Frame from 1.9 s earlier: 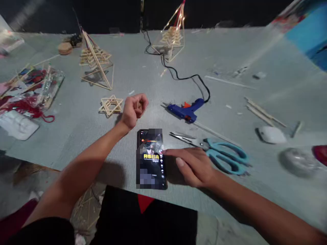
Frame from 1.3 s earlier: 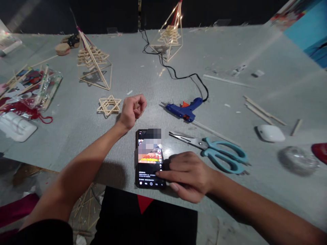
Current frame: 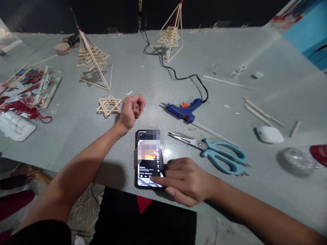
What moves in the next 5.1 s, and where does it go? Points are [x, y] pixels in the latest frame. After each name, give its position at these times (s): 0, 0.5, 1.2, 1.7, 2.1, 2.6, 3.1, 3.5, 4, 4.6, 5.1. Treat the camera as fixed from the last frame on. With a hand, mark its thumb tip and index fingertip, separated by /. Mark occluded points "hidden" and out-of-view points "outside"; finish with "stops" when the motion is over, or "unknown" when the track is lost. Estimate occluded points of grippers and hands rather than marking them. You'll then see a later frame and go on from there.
left hand: [139, 94]/[139, 110] [140, 94]/[140, 110] [140, 92]/[142, 105] [133, 87]/[137, 101] [136, 90]/[139, 104] [138, 94]/[140, 106] [138, 92]/[140, 107] [140, 93]/[141, 107] [139, 92]/[141, 106] [138, 92]/[139, 98] [141, 95]/[140, 108]
right hand: [167, 188]/[153, 180] [179, 173]/[164, 176] [196, 144]/[173, 158] [199, 133]/[179, 150] [190, 137]/[179, 134] [178, 196]/[155, 192] [172, 187]/[154, 182] [172, 188]/[153, 182] [176, 176]/[158, 173] [176, 174]/[159, 173] [175, 179]/[158, 177]

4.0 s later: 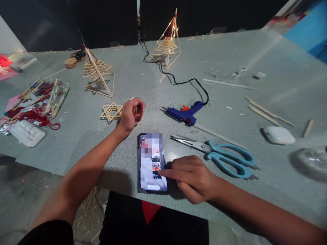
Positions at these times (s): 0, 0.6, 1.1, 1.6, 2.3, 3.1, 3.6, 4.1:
bundle of short wooden sticks: [135, 113] [134, 112] [136, 113] [135, 111] [136, 109] [147, 119] [156, 128] [156, 128]
left hand: [139, 98]/[141, 111] [138, 98]/[139, 103] [140, 101]/[140, 113] [145, 106]/[142, 114] [147, 111]/[149, 109] [144, 123]/[150, 114] [155, 130]/[160, 125] [157, 130]/[160, 123]
right hand: [178, 179]/[160, 176] [177, 177]/[161, 176] [177, 182]/[160, 180] [175, 173]/[158, 168] [181, 157]/[166, 158] stops

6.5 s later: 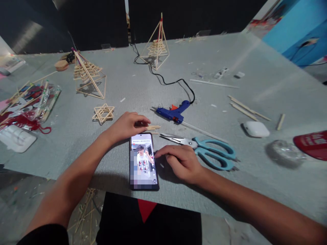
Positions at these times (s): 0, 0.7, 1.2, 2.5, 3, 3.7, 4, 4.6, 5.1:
scissors with light blue handles: [193, 144] [193, 144] [193, 144] [202, 138] [212, 138] stops
left hand: [148, 129]/[151, 124] [145, 129]/[150, 124] [149, 129]/[150, 123] [133, 111]/[135, 125] [129, 107]/[132, 122] [140, 112]/[141, 119] [137, 115]/[139, 121] [141, 117]/[143, 122] [143, 119]/[144, 124]
right hand: [168, 155]/[156, 159] [168, 156]/[156, 159] [168, 155]/[156, 159] [162, 136]/[164, 134] [167, 132]/[169, 129] [168, 137]/[160, 139] [163, 137]/[156, 137] [162, 138]/[154, 137] [161, 137]/[153, 134]

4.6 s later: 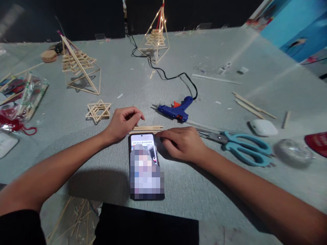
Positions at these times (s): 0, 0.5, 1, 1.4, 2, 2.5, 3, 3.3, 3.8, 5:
left hand: [141, 115]/[143, 121] [144, 118]/[145, 123] [144, 118]/[145, 124] [144, 120]/[146, 126] [145, 123]/[149, 127] [146, 126]/[150, 128] stops
right hand: [165, 139]/[156, 137] [164, 137]/[155, 135] [164, 137]/[155, 134] [164, 137]/[154, 134] [163, 137]/[154, 134] [163, 138]/[153, 133] [162, 137]/[153, 132] [162, 138]/[152, 132] [164, 137]/[153, 132] [172, 202]/[149, 197]

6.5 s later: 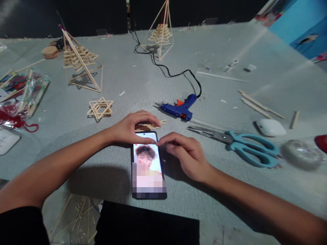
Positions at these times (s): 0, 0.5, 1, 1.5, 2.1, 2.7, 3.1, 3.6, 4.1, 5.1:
left hand: [154, 144]/[162, 130] [154, 134]/[159, 127] [154, 134]/[158, 127] [155, 133]/[158, 126] [154, 131]/[157, 126] [153, 129]/[158, 126] stops
right hand: [168, 145]/[157, 147] [160, 167]/[153, 153] [160, 169]/[151, 154] [160, 168]/[151, 154] [162, 168]/[151, 154] [169, 158]/[160, 155] [171, 163]/[161, 164] [170, 165]/[159, 164] [170, 164]/[160, 165] [169, 156]/[185, 167]

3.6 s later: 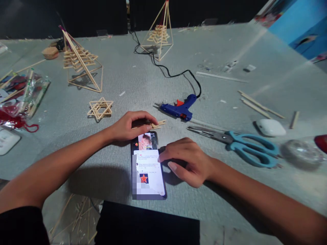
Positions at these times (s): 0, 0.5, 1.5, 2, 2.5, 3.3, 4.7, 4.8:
right hand: [170, 165]/[159, 165] [170, 164]/[160, 165] [168, 156]/[184, 167] [167, 157]/[184, 168] [167, 157]/[182, 169] [166, 158]/[182, 169] [167, 162]/[157, 167] [167, 161]/[156, 165]

